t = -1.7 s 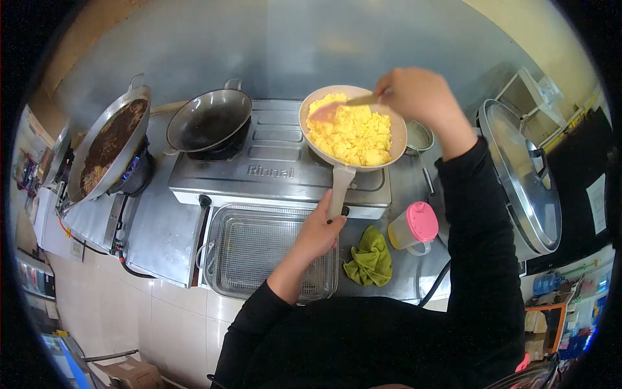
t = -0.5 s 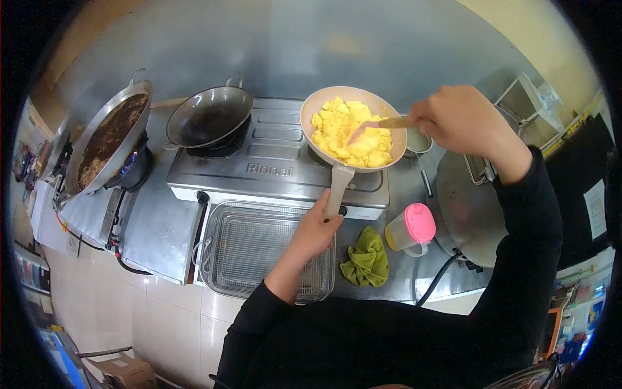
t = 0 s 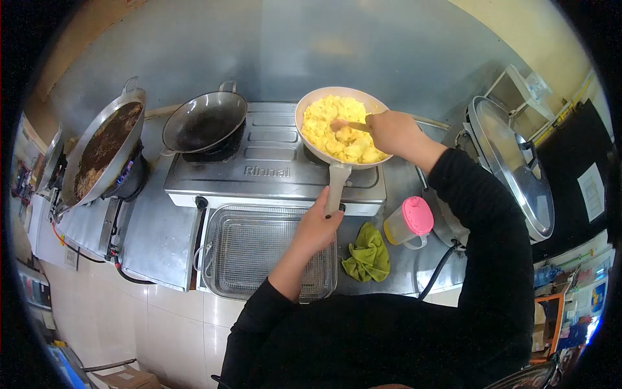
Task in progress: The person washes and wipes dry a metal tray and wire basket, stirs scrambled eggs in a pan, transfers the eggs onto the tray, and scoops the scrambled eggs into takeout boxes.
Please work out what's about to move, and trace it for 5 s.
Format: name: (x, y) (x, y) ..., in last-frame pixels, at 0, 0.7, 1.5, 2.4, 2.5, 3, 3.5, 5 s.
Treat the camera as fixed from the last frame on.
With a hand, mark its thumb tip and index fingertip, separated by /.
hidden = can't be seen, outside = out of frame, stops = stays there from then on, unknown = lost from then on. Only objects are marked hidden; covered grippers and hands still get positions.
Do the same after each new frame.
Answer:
beige frying pan: (346, 128) (345, 130) (348, 126) (357, 127) stops
pink spatula with wooden handle: (360, 126) (339, 131) (375, 109) (368, 130) (384, 127) (404, 126) (385, 128) (401, 148)
scrambled eggs: (340, 129) (330, 121) (343, 128) (348, 130) (359, 129) (360, 125) (355, 127) (354, 126)
right hand: (377, 133)/(378, 130) (357, 140)/(359, 140) (386, 110)/(388, 111) (390, 138)/(387, 136) (411, 131)/(409, 131) (433, 129)/(435, 129) (407, 130)/(406, 130) (420, 165)/(419, 159)

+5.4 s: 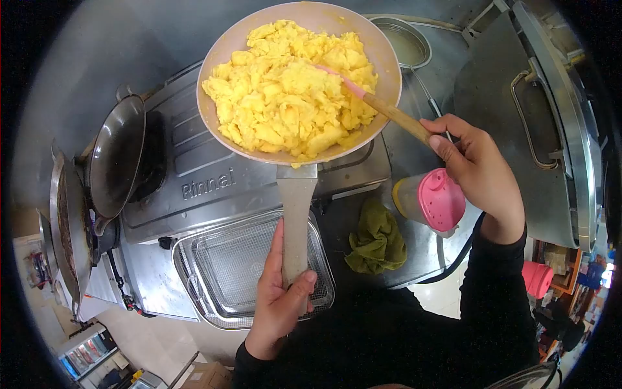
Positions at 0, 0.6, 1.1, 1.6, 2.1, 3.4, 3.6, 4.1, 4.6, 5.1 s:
beige frying pan: (299, 85) (296, 85) (277, 97) (287, 94) (281, 98) (271, 105) (269, 105) (276, 103) stops
pink spatula with wooden handle: (391, 111) (424, 127) (388, 95) (341, 141) (437, 204) (378, 22) (347, 61) (314, 105) (319, 200) (282, 102)
scrambled eggs: (290, 90) (288, 97) (280, 93) (273, 117) (232, 161) (277, 94) (281, 88) (256, 128) (240, 175) (255, 103)
left hand: (313, 274)/(281, 223) (317, 279)/(283, 227) (315, 286)/(283, 231) (317, 283)/(284, 231) (316, 285)/(283, 232) (316, 286)/(277, 232) (316, 292)/(280, 234) (317, 286)/(279, 231) stops
right hand: (436, 142)/(426, 131) (476, 187)/(477, 157) (412, 101)/(414, 103) (396, 209)/(396, 179) (510, 269)/(514, 240) (421, 34)/(422, 31) (376, 60)/(377, 66) (394, 160)/(378, 111) (431, 260)/(404, 216) (324, 139)/(303, 115)

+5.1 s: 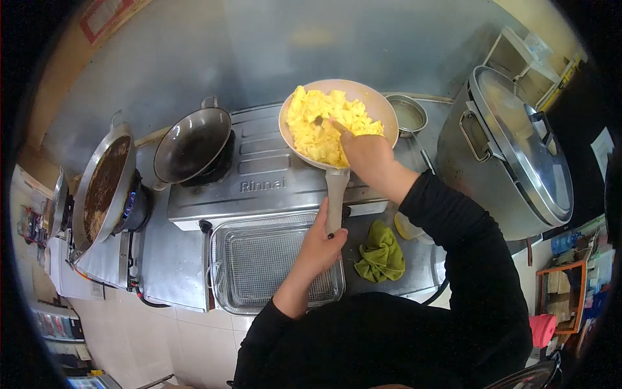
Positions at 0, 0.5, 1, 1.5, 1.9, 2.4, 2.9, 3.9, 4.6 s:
pink spatula with wooden handle: (339, 127) (387, 86) (359, 103) (344, 156) (360, 160) (350, 135) (377, 150) (360, 124) (331, 121)
scrambled eggs: (327, 125) (334, 129) (333, 133) (339, 130) (334, 132) (328, 129) (333, 130) (335, 125) (328, 119)
right hand: (356, 149)/(348, 135) (414, 97)/(411, 93) (377, 100)/(375, 102) (383, 187)/(371, 170) (398, 183)/(378, 164) (373, 154)/(358, 136) (407, 160)/(405, 153) (393, 128)/(392, 128) (353, 123)/(354, 123)

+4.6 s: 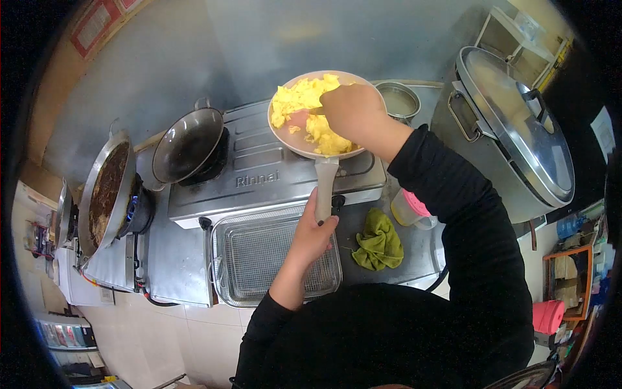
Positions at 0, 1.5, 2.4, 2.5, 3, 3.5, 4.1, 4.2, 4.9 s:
beige frying pan: (326, 116) (329, 113) (330, 121) (330, 121) (330, 121) (328, 120) (303, 176) (290, 210) (275, 302)
pink spatula with wooden handle: (317, 111) (368, 147) (376, 144) (376, 144) (376, 144) (376, 144) (393, 183) (384, 196) (325, 243)
scrambled eggs: (311, 109) (325, 119) (326, 124) (326, 124) (326, 124) (322, 124) (297, 182) (286, 218) (275, 305)
left hand: (336, 220)/(317, 189) (335, 220)/(316, 185) (301, 223)/(298, 210) (301, 226)/(297, 213) (305, 224)/(303, 214) (317, 185)/(334, 195) (366, 255)/(372, 258) (378, 284)/(384, 277) (350, 298)/(360, 301)
right hand: (335, 111)/(336, 111) (405, 175)/(392, 152) (343, 214)/(340, 207) (342, 212)/(340, 206) (340, 208)/(346, 209) (325, 195)/(318, 202) (353, 285)/(361, 275) (372, 315)/(376, 301) (364, 320)/(362, 311)

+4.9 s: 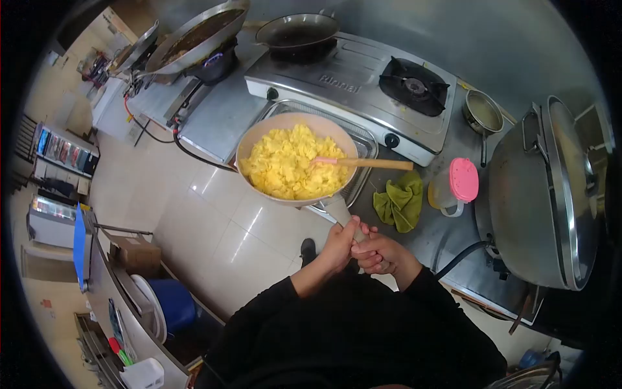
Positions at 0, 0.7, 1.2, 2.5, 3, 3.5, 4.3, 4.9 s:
beige frying pan: (296, 159) (297, 152) (309, 149) (307, 146) (288, 137) (269, 128) (254, 115) (229, 96)
pink spatula with wooden handle: (363, 162) (360, 143) (350, 158) (378, 165) (379, 148) (349, 155) (348, 128) (340, 129)
scrambled eggs: (294, 162) (295, 156) (302, 148) (333, 160) (327, 154) (316, 152) (312, 146) (307, 147)
left hand: (356, 215)/(362, 227) (339, 201)/(331, 213) (320, 187)/(305, 196) (311, 217)/(306, 227) (300, 210)/(296, 221) (289, 202)/(283, 208) (261, 197)/(255, 200) (244, 181)/(238, 185)
right hand: (355, 243)/(358, 236) (388, 147)/(390, 130) (389, 176)/(390, 170) (406, 196)/(409, 185) (408, 180)/(410, 163) (370, 183)/(371, 167) (370, 152)/(370, 134) (348, 151)/(354, 139)

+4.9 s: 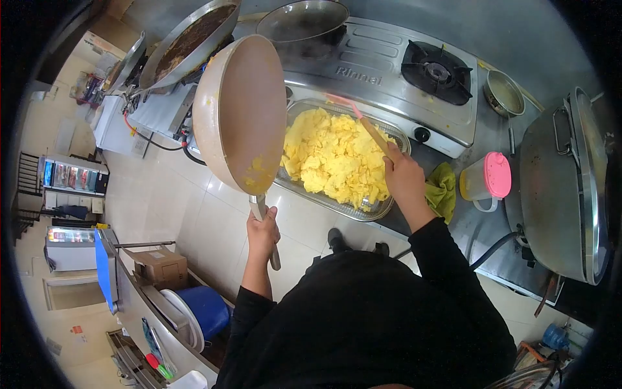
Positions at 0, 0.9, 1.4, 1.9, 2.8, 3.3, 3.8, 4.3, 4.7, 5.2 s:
beige frying pan: (241, 115) (241, 114) (245, 110) (268, 105) (284, 107) (246, 104) (226, 113) (209, 142) (232, 130) (387, 84)
pink spatula with wooden handle: (369, 128) (367, 125) (358, 131) (341, 149) (388, 137) (386, 173) (398, 210) (354, 188) (392, 140) (394, 126)
scrambled eggs: (336, 158) (336, 158) (336, 158) (336, 158) (336, 158) (346, 161) stops
left hand: (274, 207)/(268, 211) (271, 202)/(266, 209) (275, 199)/(270, 205) (287, 204)/(280, 208) (293, 207)/(285, 211) (277, 205)/(271, 212) (269, 209)/(267, 223) (265, 228)/(266, 240) (272, 233)/(273, 243) (356, 182)/(355, 185)
right hand: (387, 159)/(391, 144) (383, 152)/(388, 139) (378, 161)/(379, 142) (400, 151)/(377, 143) (427, 167)/(421, 148) (405, 221)/(406, 197) (428, 244)/(421, 223) (390, 218)/(381, 198) (421, 192)/(422, 166) (425, 192)/(434, 158)

